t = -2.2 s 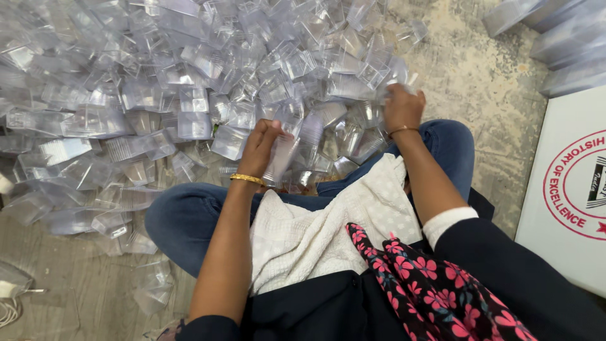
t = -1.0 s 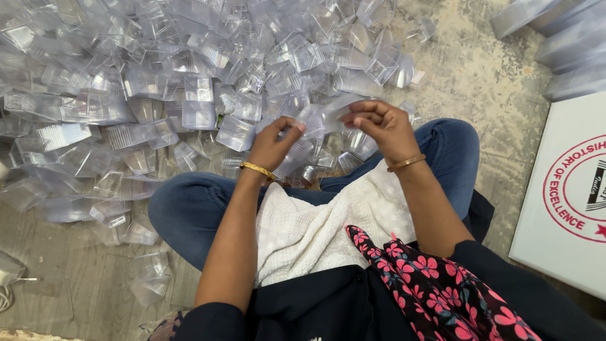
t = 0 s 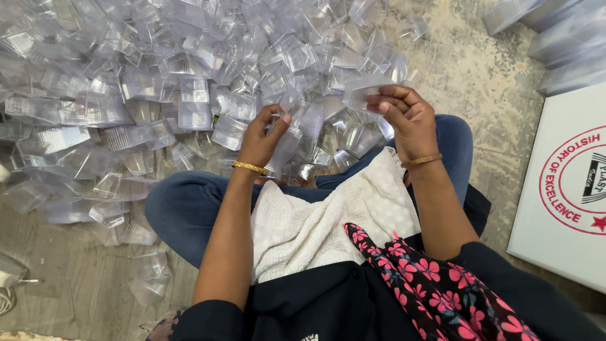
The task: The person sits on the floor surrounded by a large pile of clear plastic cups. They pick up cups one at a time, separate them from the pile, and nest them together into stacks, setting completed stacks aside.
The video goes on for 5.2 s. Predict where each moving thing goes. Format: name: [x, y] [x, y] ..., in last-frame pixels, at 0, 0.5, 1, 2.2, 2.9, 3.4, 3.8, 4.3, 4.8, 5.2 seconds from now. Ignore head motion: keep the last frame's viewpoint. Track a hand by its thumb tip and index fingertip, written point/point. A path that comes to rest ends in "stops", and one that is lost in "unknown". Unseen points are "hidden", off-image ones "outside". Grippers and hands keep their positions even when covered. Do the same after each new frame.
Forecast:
tall stack of clear plastic cups: [284, 140] [303, 131] hidden [286, 135] [298, 136] [299, 145] [302, 145] [302, 149] [288, 131] [293, 134]
short stack of clear plastic cups: [366, 93] [354, 97] [339, 109] hidden hidden hidden hidden hidden hidden hidden
clear plastic cup: hidden hidden hidden hidden [389, 124] [363, 104] [333, 111] [320, 117] hidden hidden
clear plastic cup: hidden hidden hidden hidden hidden hidden hidden hidden [327, 53] [319, 76]
left hand: [290, 120]/[284, 109] [308, 101]/[293, 90] [359, 134]/[360, 122] [279, 104]/[288, 113] [291, 107]/[302, 108] [301, 115]/[308, 110] [303, 115]/[315, 112] [309, 121]/[315, 110] [260, 90]/[290, 88] [281, 100]/[293, 91]
right hand: [381, 106]/[383, 92] [371, 122]/[375, 108] [357, 137]/[362, 122] [412, 64]/[412, 61] [396, 111]/[397, 103] [380, 95]/[382, 92] [348, 115]/[349, 110] [331, 118]/[328, 115] [331, 54]/[337, 44] [330, 58]/[329, 51]

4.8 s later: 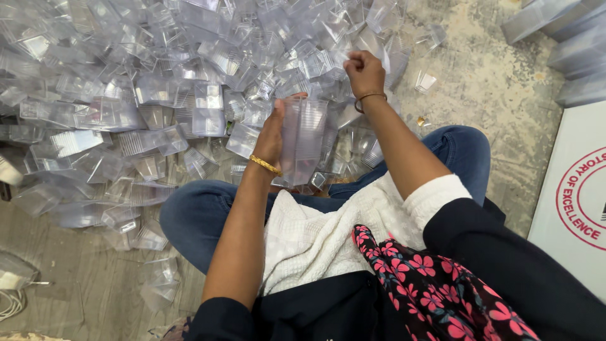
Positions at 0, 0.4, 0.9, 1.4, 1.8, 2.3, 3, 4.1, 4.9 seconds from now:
tall stack of clear plastic cups: [303, 140] [309, 143] [310, 140] [303, 130] [287, 128] [300, 142] [317, 130] [328, 142] [329, 127]
clear plastic cup: [341, 59] [333, 82] [331, 109] hidden hidden hidden hidden hidden hidden
left hand: [277, 98]/[305, 96] [297, 109]/[309, 99] [302, 110]/[312, 95] [272, 97]/[279, 78] [252, 97]/[265, 81] [280, 103]/[299, 84] [320, 143]/[313, 93] [332, 173]/[322, 105] [332, 152]/[319, 99]
right hand: [346, 60]/[352, 50] [344, 64]/[344, 57] [358, 117]/[339, 100] [305, 170]/[317, 127] [298, 177]/[311, 129] [302, 184]/[300, 130] [324, 147]/[349, 79] [316, 167]/[356, 105] [346, 153]/[348, 103]

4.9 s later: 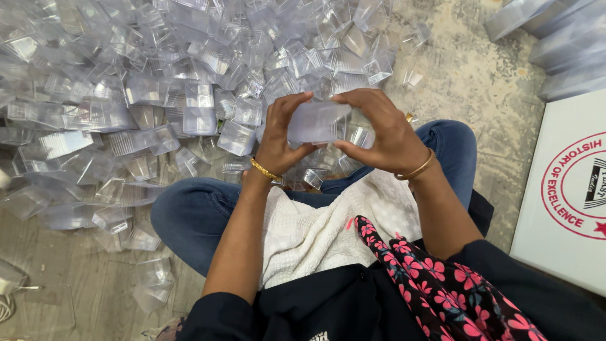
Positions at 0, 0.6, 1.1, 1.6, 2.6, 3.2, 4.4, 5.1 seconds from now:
tall stack of clear plastic cups: [317, 122] [301, 117] [295, 139] [308, 160] [428, 91] [501, 73] [522, 3] [522, 3]
clear plastic cup: hidden hidden [413, 68] [339, 109] hidden hidden hidden hidden
left hand: [322, 147]/[308, 94] [314, 137]/[276, 84] [271, 108]/[302, 118] [302, 123]/[313, 130] [296, 120]/[306, 123] [304, 138]/[309, 134] [215, 212]/[200, 188] [226, 151]/[215, 111]
right hand: [335, 146]/[334, 96] [505, 239]/[521, 235] [430, 68]/[436, 44] [363, 106]/[356, 99] [416, 109]/[444, 92] [484, 76]/[520, 73] [310, 169]/[301, 120] [294, 155]/[311, 103]

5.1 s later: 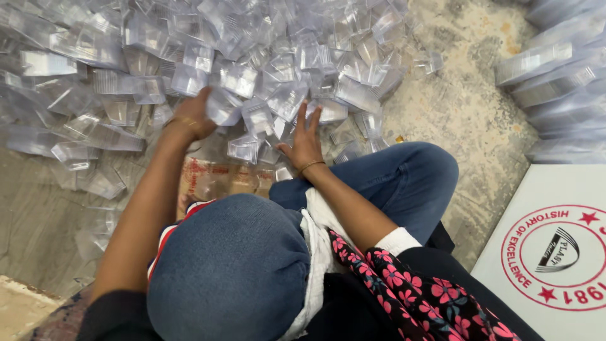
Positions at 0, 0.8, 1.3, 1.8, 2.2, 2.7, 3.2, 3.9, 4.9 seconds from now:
small stack of nested clear cups: hidden hidden hidden [265, 75] [250, 61] [275, 85] [279, 80] [264, 69] [246, 50]
left hand: [211, 123]/[211, 80] [264, 36]/outside [225, 39]/[225, 15] [274, 60]/[264, 35] [263, 64]/[251, 50] [272, 90]/[264, 84] [287, 76]/[275, 57] [269, 44]/[266, 51] [257, 36]/[257, 40]
right hand: [278, 147]/[308, 101] [296, 113]/[303, 95] [296, 67]/[300, 60] [285, 75]/[281, 71] [288, 90]/[286, 90] [306, 88]/[301, 82] [311, 64]/[281, 75] [292, 88]/[286, 80] [316, 74]/[330, 35]

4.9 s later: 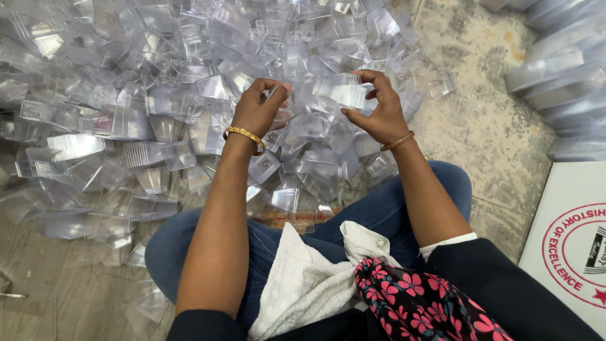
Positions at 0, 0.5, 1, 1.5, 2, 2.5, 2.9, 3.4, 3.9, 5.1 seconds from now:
small stack of nested clear cups: [275, 100] [269, 101] [264, 97] [262, 95] [265, 94] [310, 113] [309, 109] [307, 107] [310, 115] [318, 128]
short stack of clear plastic cups: [339, 91] [301, 147] [283, 170] hidden hidden hidden hidden hidden hidden hidden
clear plastic cup: hidden hidden hidden [371, 65] [370, 69] [351, 102] [351, 104] [365, 95] [341, 106] [339, 125]
left hand: [287, 88]/[283, 88] [286, 88]/[273, 92] [281, 82]/[266, 86] [280, 81]/[267, 84] [283, 83]/[270, 82] [326, 118]/[315, 95] [327, 117]/[315, 99] [323, 114]/[312, 100] [325, 121]/[314, 112] [300, 84]/[323, 106]
right hand: [344, 112]/[355, 74] [319, 163]/[319, 123] [384, 104]/[383, 98] [365, 73]/[367, 64] [383, 87]/[390, 82] [375, 107]/[377, 101] [377, 106]/[380, 98] [387, 104]/[393, 97] [365, 111]/[367, 106] [342, 149]/[353, 107]

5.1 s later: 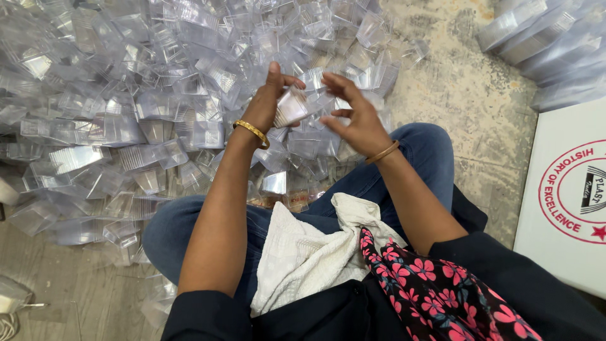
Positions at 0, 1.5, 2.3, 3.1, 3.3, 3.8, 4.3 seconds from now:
left hand: [271, 65]/[300, 87] [287, 104]/[288, 89] [351, 164]/[358, 154] [355, 159]/[357, 153] [350, 152]/[348, 149] [339, 106]/[340, 91] [237, 98]/[229, 84]
right hand: [321, 121]/[325, 80] [480, 189]/[485, 183] [366, 157]/[378, 154] [369, 160]/[373, 151] [369, 154]/[374, 146] [363, 154]/[372, 147] [361, 113]/[356, 105]

